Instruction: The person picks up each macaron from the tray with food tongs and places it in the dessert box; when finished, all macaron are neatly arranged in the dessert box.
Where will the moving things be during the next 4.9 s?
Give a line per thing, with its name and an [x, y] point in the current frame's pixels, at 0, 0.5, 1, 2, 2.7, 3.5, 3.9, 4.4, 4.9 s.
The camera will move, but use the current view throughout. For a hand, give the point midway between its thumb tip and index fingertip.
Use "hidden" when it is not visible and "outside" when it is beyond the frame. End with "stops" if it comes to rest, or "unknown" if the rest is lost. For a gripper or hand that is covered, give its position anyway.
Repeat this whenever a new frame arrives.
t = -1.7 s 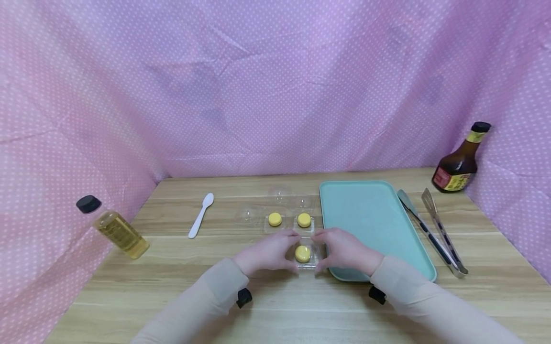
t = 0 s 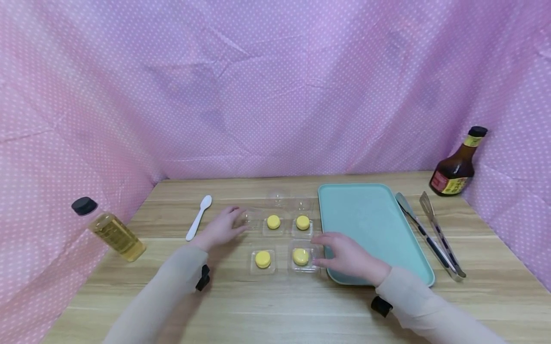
clear plastic dessert box lid: [249, 219] [249, 219] [247, 220] [242, 221] [244, 221] [254, 237] [263, 249] [263, 254] [264, 256]
left hand: [245, 219] [248, 222] [246, 222] [238, 224] [239, 221] [250, 238] [255, 248] [257, 256] [258, 258]
right hand: [311, 255] [309, 254] [308, 252] [292, 246] [285, 245] [275, 247] [271, 252] [268, 257] [268, 258]

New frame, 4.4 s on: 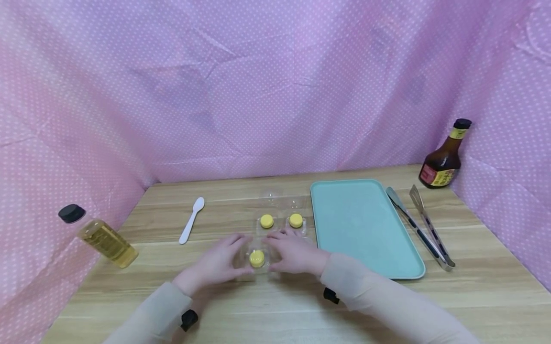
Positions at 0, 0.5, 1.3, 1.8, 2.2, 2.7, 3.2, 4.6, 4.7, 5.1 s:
left hand: [251, 256] [251, 258] [248, 259] [250, 260] [250, 260] [249, 258] [246, 235] [260, 192] [264, 192] [267, 193]
right hand: [261, 257] [261, 257] [257, 257] [261, 259] [260, 260] [259, 259] [262, 253] [297, 247] stops

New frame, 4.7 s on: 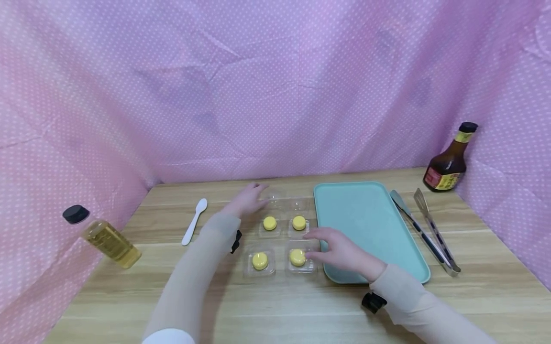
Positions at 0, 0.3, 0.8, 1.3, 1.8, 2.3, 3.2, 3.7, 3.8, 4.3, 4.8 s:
clear plastic dessert box lid: [274, 198] [274, 198] [273, 198] [260, 200] [258, 202] [256, 202] [272, 203] [289, 208] [293, 210] [298, 217] [299, 220]
left hand: [267, 193] [271, 194] [272, 197] [257, 202] [255, 206] [251, 202] [270, 200] [285, 208] [288, 210] [297, 218] [296, 221]

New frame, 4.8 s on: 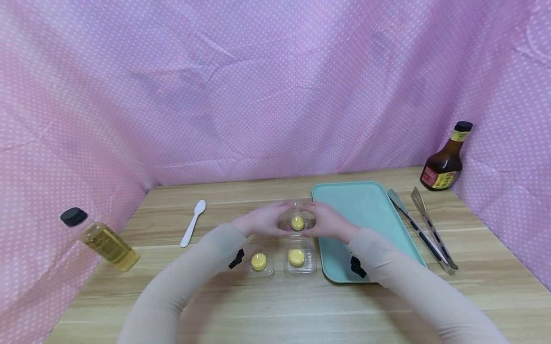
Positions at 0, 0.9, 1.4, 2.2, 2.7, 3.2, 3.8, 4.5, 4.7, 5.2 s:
left hand: [295, 221] [294, 224] [294, 224] [293, 225] [293, 223] [289, 206] [288, 200] [291, 200] [296, 203] [297, 206]

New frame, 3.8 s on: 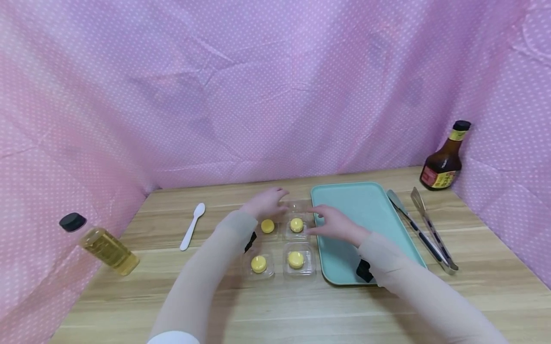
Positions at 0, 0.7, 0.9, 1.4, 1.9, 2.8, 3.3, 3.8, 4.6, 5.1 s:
clear plastic dessert box lid: [296, 206] [296, 206] [297, 206] [298, 206] [294, 205] [273, 203] [269, 213] [268, 221] stops
left hand: [287, 202] [290, 201] [295, 204] [296, 208] [292, 206] [273, 203] [267, 213] [264, 221] [264, 226] [263, 226]
right hand: [305, 222] [303, 222] [304, 223] [305, 222] [306, 222] [294, 219] [284, 218] [276, 221] [270, 226] [268, 227]

